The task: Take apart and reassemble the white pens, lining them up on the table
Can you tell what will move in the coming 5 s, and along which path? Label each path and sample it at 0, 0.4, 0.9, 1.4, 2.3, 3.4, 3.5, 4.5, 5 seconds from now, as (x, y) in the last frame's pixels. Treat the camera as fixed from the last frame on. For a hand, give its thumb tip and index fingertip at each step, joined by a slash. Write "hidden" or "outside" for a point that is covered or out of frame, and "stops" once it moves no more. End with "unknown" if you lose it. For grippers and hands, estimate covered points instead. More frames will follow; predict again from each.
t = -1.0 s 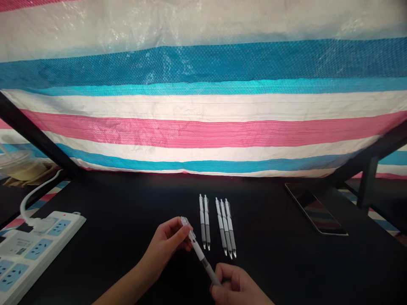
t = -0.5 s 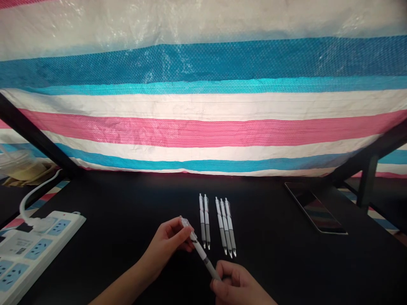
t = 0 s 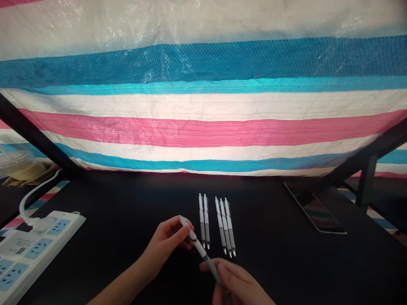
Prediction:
white pen with grey grip: (201, 250) (202, 254) (203, 251) (202, 254) (202, 248) (197, 258) (197, 258) (192, 243) (193, 234)
left hand: (191, 225)/(193, 231) (192, 226)/(194, 232) (192, 224)/(194, 230) (193, 226)/(194, 233) (190, 225)/(194, 230) (200, 235)/(196, 213) (200, 236)/(196, 216) (194, 224)/(191, 210) (192, 213)/(189, 198)
right hand: (217, 257)/(201, 273) (214, 260)/(206, 286) (212, 269)/(208, 276) (212, 266)/(209, 287) (213, 261)/(208, 281) (216, 266)/(198, 270) (216, 266)/(198, 270) unknown

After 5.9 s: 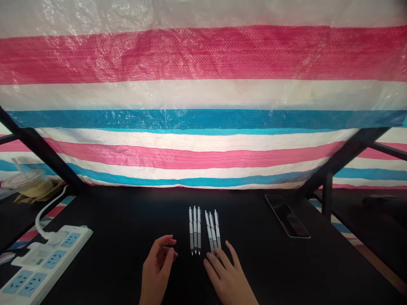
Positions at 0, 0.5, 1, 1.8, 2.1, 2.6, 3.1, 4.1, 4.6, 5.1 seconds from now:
white pen with grey grip: (209, 233) (210, 235) (214, 255) (194, 267) (194, 266) (193, 266) (191, 267) (188, 258) (190, 267) (191, 267)
left hand: (174, 246)/(173, 238) (177, 257)/(178, 253) (181, 259)/(182, 243) (174, 254)/(178, 257) (172, 256)/(177, 257) (171, 255)/(176, 256) (171, 255)/(176, 259) (163, 251)/(167, 253) (178, 259)/(181, 262) (178, 257)/(181, 260)
right hand: (211, 266)/(202, 260) (213, 264)/(203, 265) (239, 258)/(240, 253) (213, 275)/(211, 269) (218, 269)/(210, 284) (215, 269)/(214, 286) (214, 266)/(211, 284) (228, 265)/(224, 260) (213, 271)/(208, 278) (211, 274)/(204, 273)

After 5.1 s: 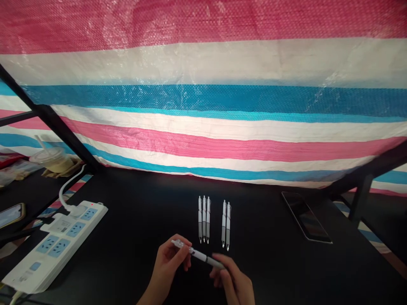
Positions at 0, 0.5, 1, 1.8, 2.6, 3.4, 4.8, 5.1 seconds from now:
white pen with grey grip: (200, 256) (199, 256) (200, 257) (194, 239) (193, 239) (195, 233) (198, 219) (198, 219)
left hand: (187, 244)/(191, 248) (187, 243)/(191, 247) (188, 245)/(192, 248) (196, 227)/(192, 207) (194, 225)/(189, 207) (195, 217)/(190, 199) (195, 254)/(197, 245) (187, 248)/(188, 233)
right hand: (221, 266)/(212, 263) (217, 267)/(210, 273) (215, 265)/(217, 287) (211, 260)/(201, 261) (211, 259)/(201, 260) (211, 259)/(202, 262) (229, 236)/(229, 242) (230, 245)/(228, 262)

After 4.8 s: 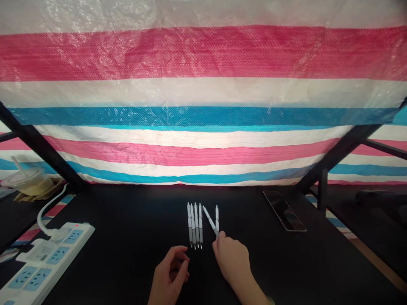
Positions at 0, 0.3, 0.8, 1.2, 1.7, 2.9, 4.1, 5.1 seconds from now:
white pen with grey grip: (212, 225) (210, 230) (197, 266) (196, 266) (195, 264) (196, 266) (195, 267) (193, 269)
left hand: (189, 259)/(190, 251) (181, 254)/(181, 240) (182, 265)/(184, 265) (182, 260)/(182, 263) (179, 261)/(180, 262) (178, 263)/(181, 261) (181, 262)/(181, 263) (179, 261)/(180, 260)
right hand: (220, 238)/(221, 244) (220, 244)/(219, 261) (219, 256)/(216, 283) (214, 267)/(207, 275) (215, 265)/(210, 273) (216, 263)/(214, 272) (216, 270)/(210, 271) (212, 269)/(208, 286)

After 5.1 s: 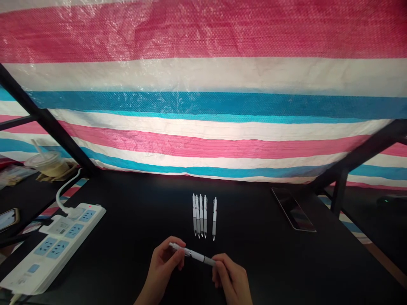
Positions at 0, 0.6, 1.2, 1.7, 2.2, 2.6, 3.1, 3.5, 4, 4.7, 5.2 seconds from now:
white pen with grey grip: (197, 256) (198, 255) (199, 246) (194, 239) (192, 238) (191, 239) (189, 233) (190, 210) (191, 216) stops
white pen with grey grip: (214, 219) (214, 219) (214, 219) (214, 219) (214, 219) (214, 219) (214, 219) (214, 219) (214, 219) (222, 227) (206, 255)
left hand: (184, 248)/(184, 247) (183, 249)/(185, 249) (190, 239)/(193, 231) (193, 222)/(190, 206) (191, 221)/(189, 208) (190, 220)/(187, 207) (187, 216)/(183, 204) (193, 200)/(189, 187) (193, 211)/(190, 204) (186, 251)/(186, 243) (186, 252)/(187, 250)
right hand: (216, 258)/(211, 273) (217, 256)/(219, 284) (219, 250)/(215, 275) (219, 248)/(214, 271) (218, 248)/(213, 272) (217, 249)/(213, 271) (216, 249)/(213, 272) (217, 250)/(213, 273) (211, 242)/(213, 249) (224, 241)/(227, 256) (231, 247)/(228, 276)

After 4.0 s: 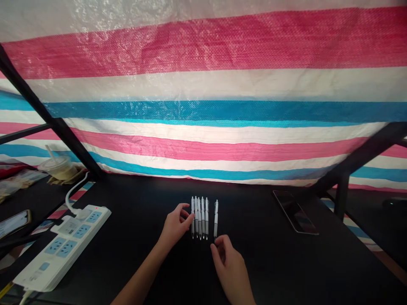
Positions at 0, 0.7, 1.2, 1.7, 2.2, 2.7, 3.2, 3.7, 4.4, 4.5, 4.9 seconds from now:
white pen with grey grip: (216, 220) (223, 228) (206, 254) (201, 254) (201, 254) (203, 256) (203, 253) stops
left hand: (195, 213)/(191, 206) (188, 251)/(187, 243) (188, 252)/(188, 250) (181, 247)/(182, 250) (182, 248)/(183, 250) (186, 251)/(186, 250) (183, 248)/(185, 246) (181, 247)/(183, 245) (180, 248)/(183, 246) (180, 247)/(182, 246) (179, 245)/(181, 244)
right hand: (212, 243)/(214, 250) (225, 242)/(227, 257) (231, 247)/(229, 276) (220, 256)/(213, 264) (221, 259)/(213, 253) (215, 257)/(207, 260) (218, 254)/(215, 261) (223, 252)/(220, 272) (229, 256)/(226, 258) (233, 255)/(231, 258) (240, 256)/(239, 259)

